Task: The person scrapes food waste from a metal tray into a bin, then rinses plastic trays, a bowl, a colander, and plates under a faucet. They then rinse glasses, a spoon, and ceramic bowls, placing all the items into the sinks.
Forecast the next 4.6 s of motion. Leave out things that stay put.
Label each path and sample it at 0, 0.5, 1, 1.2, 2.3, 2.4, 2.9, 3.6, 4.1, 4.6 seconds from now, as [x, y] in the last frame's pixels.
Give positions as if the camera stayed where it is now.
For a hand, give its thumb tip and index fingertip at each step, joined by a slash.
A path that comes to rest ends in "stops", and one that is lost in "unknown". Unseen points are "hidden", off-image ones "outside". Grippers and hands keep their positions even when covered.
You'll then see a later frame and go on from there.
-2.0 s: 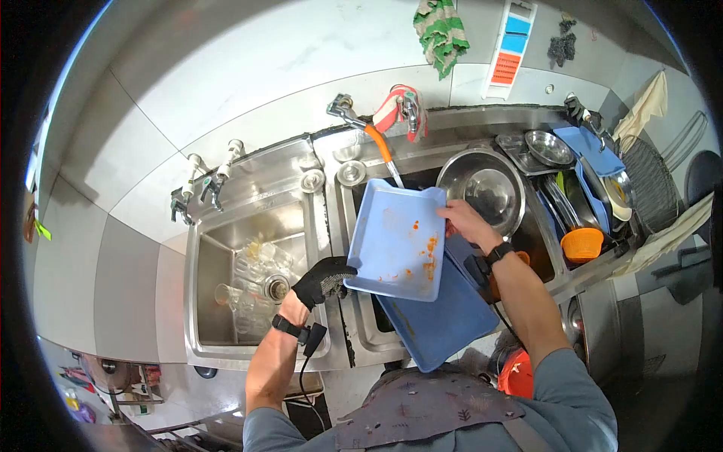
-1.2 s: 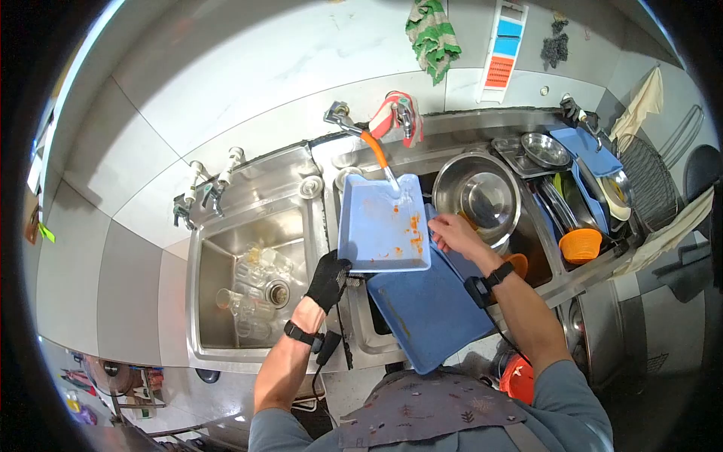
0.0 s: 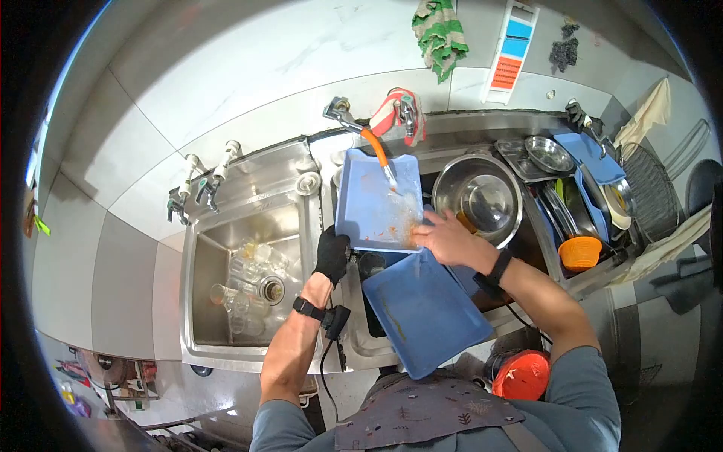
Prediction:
light blue tray with orange stains: [380, 202] [379, 205] [402, 221] [404, 224] [431, 233] [435, 235] [458, 254] [458, 280] [443, 260] [449, 306]
left hand: [345, 236]/[351, 234] [347, 245]/[349, 244] [369, 257]/[373, 253] [376, 267]/[377, 255] [346, 111]/[341, 99] [343, 110]/[345, 103] [331, 132]/[326, 122] [356, 326]/[367, 329] [396, 305]/[403, 298] [376, 299]/[381, 296]
right hand: [432, 242]/[414, 236] [449, 236]/[447, 228] [439, 246]/[443, 252] [436, 256]/[436, 265] [482, 253]/[488, 255] [488, 256]/[494, 258] [520, 278]/[521, 279] [519, 315]/[512, 313] [433, 331]/[436, 325] [515, 286]/[513, 271]

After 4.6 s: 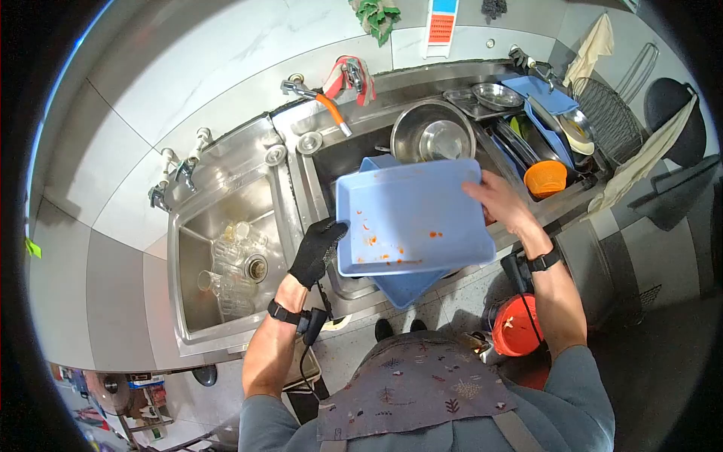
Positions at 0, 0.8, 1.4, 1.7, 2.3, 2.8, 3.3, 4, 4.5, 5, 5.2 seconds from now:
light blue tray with orange stains: [413, 218] [397, 244] [397, 245] [399, 248] [297, 226] [327, 257] [329, 248] stops
stack of blue plastic trays: [382, 165] [382, 165] [382, 165] [382, 165] [393, 202] [373, 196] [397, 179] [409, 169] [396, 163] [387, 128] [383, 130]
left hand: [344, 224]/[350, 225] [371, 283]/[384, 303] [380, 286]/[387, 287] [379, 295]/[382, 291] [296, 299]/[293, 286] [301, 299]/[298, 292] [307, 270]/[289, 264] [400, 210]/[386, 204] [398, 205]/[376, 198] [412, 181]/[398, 180] [419, 174]/[403, 172]
right hand: [471, 186]/[468, 177] [452, 260]/[460, 256] [447, 244]/[448, 251] [452, 233]/[450, 243] [409, 217]/[416, 175] [402, 206]/[417, 176] [428, 180]/[437, 184] [414, 175]/[412, 195] [400, 173]/[393, 191] [411, 155]/[400, 174] [422, 149]/[408, 165]

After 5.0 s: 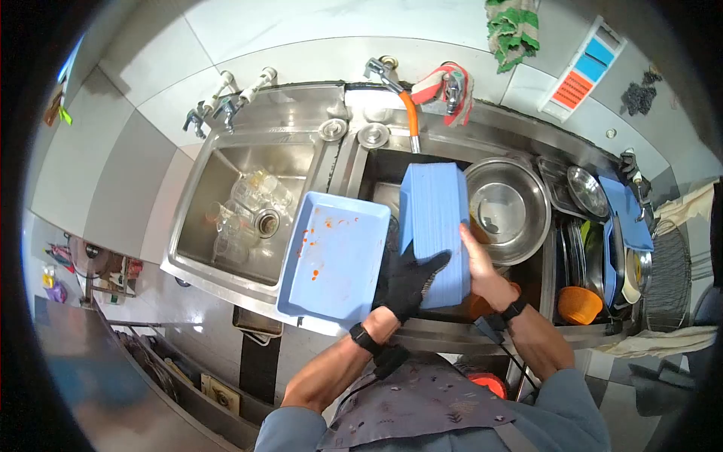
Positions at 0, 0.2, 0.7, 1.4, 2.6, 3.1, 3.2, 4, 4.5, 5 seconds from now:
stack of blue plastic trays: [434, 234] [438, 235] [446, 243] [336, 270] [310, 259] [294, 275] [289, 282] [207, 377] [208, 375] [234, 359]
left hand: [447, 256]/[435, 241] [456, 259]/[444, 239] [475, 285]/[450, 239] [415, 311]/[381, 251] [267, 262]/[286, 249] [255, 288]/[270, 264] [247, 303]/[257, 274] [222, 401]/[218, 391] [218, 397]/[217, 390] [240, 380]/[241, 374]
right hand: [464, 224]/[443, 231] [478, 227]/[456, 228] [506, 243]/[475, 235] [424, 271]/[387, 254] [367, 262]/[347, 256] [337, 282]/[333, 274] [335, 287]/[334, 279] [203, 375]/[200, 347] [205, 367]/[208, 352] [232, 348]/[238, 337]

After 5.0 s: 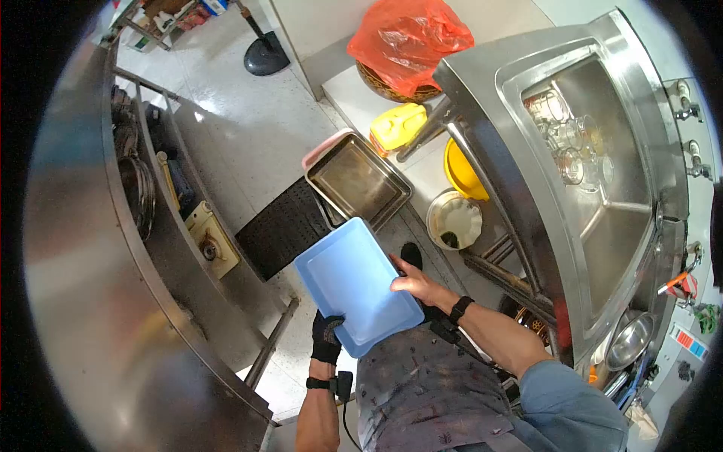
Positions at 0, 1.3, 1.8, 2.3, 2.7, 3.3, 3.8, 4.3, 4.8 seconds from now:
stack of blue plastic trays: [358, 286] [395, 244] [400, 241] stops
left hand: [341, 320]/[335, 298] [383, 261]/[381, 251] [384, 279]/[382, 271] [312, 307]/[307, 295] [306, 289]/[310, 283] [483, 318]/[462, 301] [632, 381]/[629, 377] [623, 387]/[623, 381] [621, 388]/[622, 381]
right hand: [395, 287]/[388, 257] [409, 241]/[412, 233] [415, 280]/[419, 269] [453, 324]/[455, 314] [465, 345]/[468, 334] [558, 403]/[562, 384] [584, 423]/[591, 407] [609, 410]/[609, 402] [619, 364]/[614, 363]

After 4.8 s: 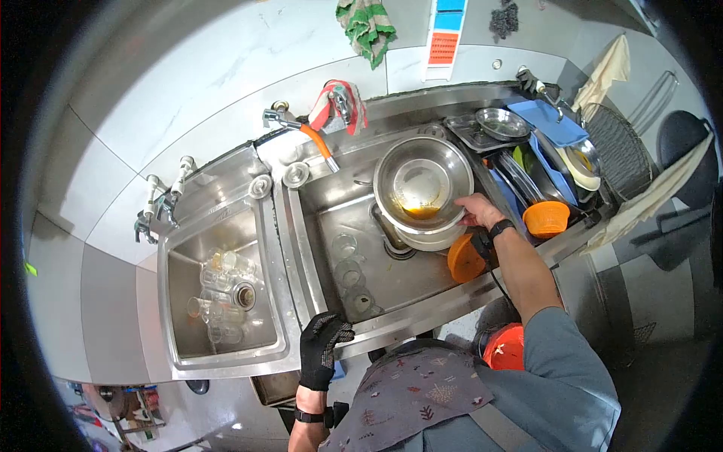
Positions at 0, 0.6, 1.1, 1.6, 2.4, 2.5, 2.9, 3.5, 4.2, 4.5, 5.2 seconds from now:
large stainless steel bowl: [423, 185] [397, 177] [363, 215] [359, 217] [204, 340] [205, 348] [197, 387] [178, 358] [189, 355] [183, 376] [188, 382]
clear glass mug: [343, 245] [343, 245] [343, 245] [343, 245] [343, 245] [343, 245] [343, 245] [332, 225] [294, 196] [246, 221] [227, 331]
left hand: [339, 327]/[341, 317] [356, 299]/[356, 288] [328, 276]/[301, 248] [316, 273]/[291, 248] [254, 368]/[251, 362] [255, 375]/[252, 370] [242, 412]/[239, 405] [224, 384]/[216, 381] [234, 383]/[224, 383] [221, 402]/[217, 396] [221, 408]/[220, 404]
right hand: [455, 201]/[458, 206] [451, 178]/[451, 179] [432, 194]/[418, 168] [419, 196]/[413, 173] [367, 265]/[365, 259] [365, 266]/[363, 262] [356, 250]/[362, 255] [351, 241]/[357, 232] [318, 211]/[323, 200] [260, 231]/[270, 232] [236, 328]/[245, 324]

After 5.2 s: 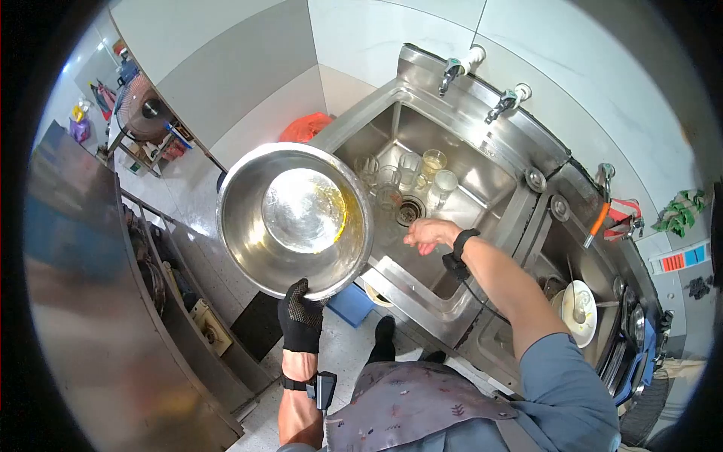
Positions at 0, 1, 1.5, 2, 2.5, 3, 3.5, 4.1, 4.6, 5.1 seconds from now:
large stainless steel bowl: [295, 221] [380, 203] [403, 235] [381, 248] [387, 236] [403, 235] [405, 235] [324, 215] [306, 205] [313, 194]
clear glass mug: [516, 309] [516, 309] [516, 309] [525, 306] [543, 297] [559, 287] [559, 287] [557, 241] [482, 209] [466, 207]
left hand: [305, 287]/[303, 279] [381, 279]/[374, 265] [399, 307]/[399, 297] [390, 325]/[388, 312] [399, 316]/[391, 302] [397, 304]/[397, 297] [407, 309]/[402, 297] [353, 289]/[339, 279] [326, 278]/[316, 268] [332, 264]/[316, 254]
right hand: [404, 239]/[411, 244] [547, 264]/[544, 264] [522, 330]/[520, 309] [518, 319]/[517, 290] [523, 309]/[529, 284] [518, 298]/[516, 310] [539, 288]/[534, 288] [562, 263]/[565, 269] [488, 240]/[497, 240] [471, 203]/[469, 213]

